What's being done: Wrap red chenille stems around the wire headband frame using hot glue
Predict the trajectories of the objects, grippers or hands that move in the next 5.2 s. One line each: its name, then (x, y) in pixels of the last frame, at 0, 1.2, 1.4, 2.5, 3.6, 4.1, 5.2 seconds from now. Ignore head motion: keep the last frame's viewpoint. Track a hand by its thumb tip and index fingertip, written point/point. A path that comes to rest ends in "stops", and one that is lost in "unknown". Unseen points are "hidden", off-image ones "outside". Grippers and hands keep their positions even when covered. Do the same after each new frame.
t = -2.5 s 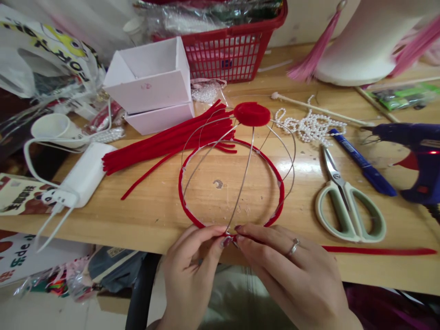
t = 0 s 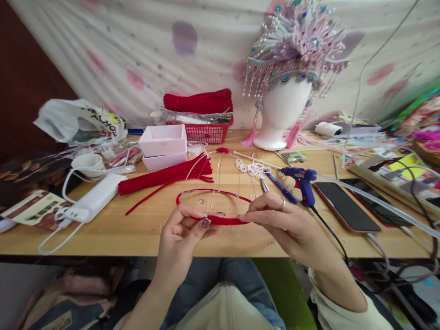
red-rimmed wire headband frame: (217, 191) (209, 176) (207, 175) (207, 173) (214, 172) (214, 175) (213, 179)
red chenille stem: (239, 221) (226, 202) (220, 201) (218, 199) (227, 195) (229, 197) (225, 204)
left hand: (209, 216)/(199, 219) (184, 181)/(171, 184) (188, 187)/(185, 187) (195, 194)/(190, 196) unknown
right hand: (261, 216)/(239, 221) (243, 204)/(229, 205) (239, 203)/(223, 201) (232, 201)/(218, 197) (242, 196)/(229, 194) (242, 201)/(231, 199) (243, 214)/(228, 206)

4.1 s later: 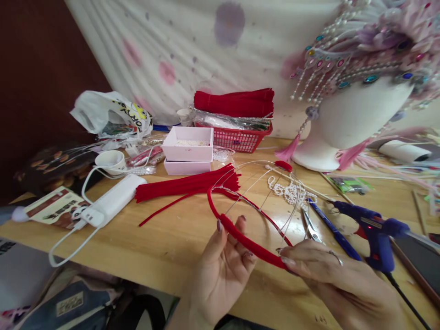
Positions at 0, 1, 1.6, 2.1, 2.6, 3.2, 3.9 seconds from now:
red-rimmed wire headband frame: (254, 213) (250, 220) (261, 224) (268, 222) (267, 218) (256, 221) (256, 221)
red chenille stem: (279, 262) (270, 269) (319, 294) (337, 303) (359, 323) (318, 304) (341, 303)
left hand: (227, 223)/(228, 217) (225, 223)/(217, 223) (241, 238)/(233, 235) (250, 247)/(249, 247) (248, 249)/(247, 248) (224, 238)/(217, 234) (232, 267)/(229, 285)
right hand: (296, 268)/(285, 270) (296, 289)/(276, 275) (321, 297)/(311, 266) (304, 290)/(279, 281) (291, 280)/(278, 270) (262, 284)/(250, 279) (270, 286)/(252, 300)

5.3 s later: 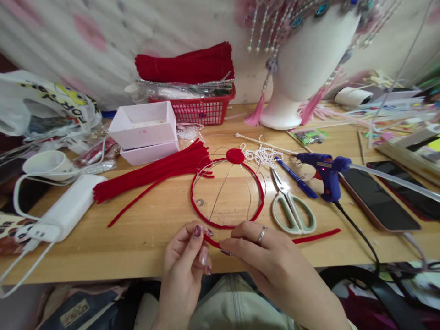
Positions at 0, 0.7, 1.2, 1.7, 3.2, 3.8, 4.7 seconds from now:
red-rimmed wire headband frame: (228, 189) (228, 189) (228, 189) (237, 181) (216, 173) (217, 173) (214, 173)
red chenille stem: (292, 242) (256, 270) (235, 266) (248, 255) (247, 234) (249, 235) (249, 240)
blue hot glue gun: (328, 171) (328, 171) (332, 170) (351, 212) (340, 243) (338, 241) (360, 178)
left hand: (209, 228)/(206, 233) (201, 219)/(199, 219) (194, 219)/(191, 211) (205, 214)/(207, 210) (218, 190)/(211, 202) (218, 188)/(214, 203) (211, 193)/(207, 207)
right hand: (241, 244)/(220, 249) (327, 203)/(333, 213) (319, 178)/(331, 193) (316, 221)/(282, 216) (333, 268)/(312, 247) (328, 257)/(311, 245) (342, 177)/(333, 189)

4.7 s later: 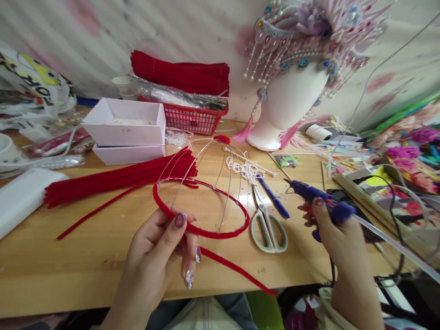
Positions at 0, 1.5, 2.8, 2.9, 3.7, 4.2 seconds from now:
red-rimmed wire headband frame: (203, 190) (198, 199) (191, 199) (192, 199) (192, 197) (192, 195)
red chenille stem: (232, 266) hidden (242, 253) (240, 261) (243, 241) (235, 237)
blue hot glue gun: (323, 204) (311, 204) stops
left hand: (199, 212)/(191, 225) (194, 226)/(187, 235) (173, 226)/(173, 224) (175, 227)/(175, 227) (170, 225)/(166, 227) (168, 243)/(154, 238)

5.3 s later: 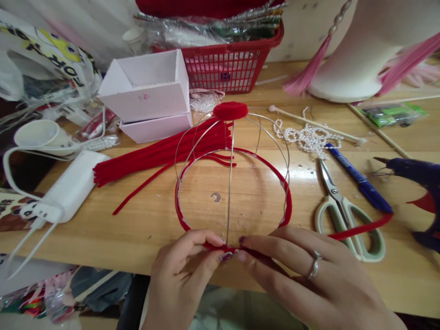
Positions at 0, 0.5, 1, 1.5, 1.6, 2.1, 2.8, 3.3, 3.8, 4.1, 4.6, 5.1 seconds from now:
red chenille stem: (316, 242) (317, 242) (317, 239) (318, 236) (318, 236) (318, 233) (317, 229) stops
left hand: (223, 243)/(221, 246) (223, 244)/(225, 247) (224, 242)/(225, 247) (227, 242)/(226, 245) (227, 242)/(226, 246) (224, 243)/(227, 244) (224, 243)/(228, 241) (221, 243)/(230, 243) (227, 243)/(231, 242) (228, 244)/(230, 242) (223, 243)/(231, 246) (224, 242)/(231, 235)
right hand: (261, 258)/(242, 261) (263, 258)/(246, 261) (262, 260)/(241, 259) (269, 258)/(244, 257) (265, 258)/(243, 257) (267, 259)/(243, 255) (268, 256)/(246, 254) (268, 252)/(246, 256) (268, 256)/(249, 257) (268, 255)/(247, 257) (262, 253)/(244, 257) (267, 255)/(243, 249)

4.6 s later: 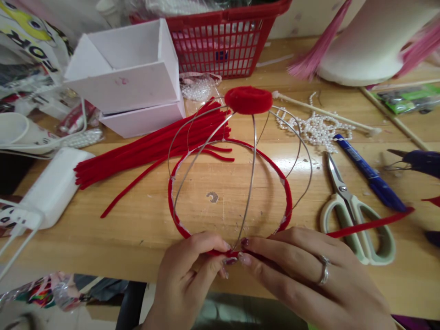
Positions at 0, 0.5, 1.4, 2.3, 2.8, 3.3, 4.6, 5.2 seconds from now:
red-rimmed wire headband frame: (236, 172) (235, 172) (227, 192) (233, 216) (237, 210) (238, 213) (208, 189) (245, 185)
red chenille stem: (326, 237) (327, 237) (359, 279) (362, 288) (371, 278) (379, 293) (291, 292) (272, 270)
left hand: (220, 249)/(228, 254) (221, 247)/(229, 242) (239, 257)/(228, 249) unknown
right hand: (264, 267)/(243, 267) (269, 270)/(242, 258) (254, 266)/(241, 273) (247, 267)/(235, 268) (252, 259)/(240, 259) (256, 269)/(243, 269) (306, 284)/(290, 285) (311, 272)/(278, 268)

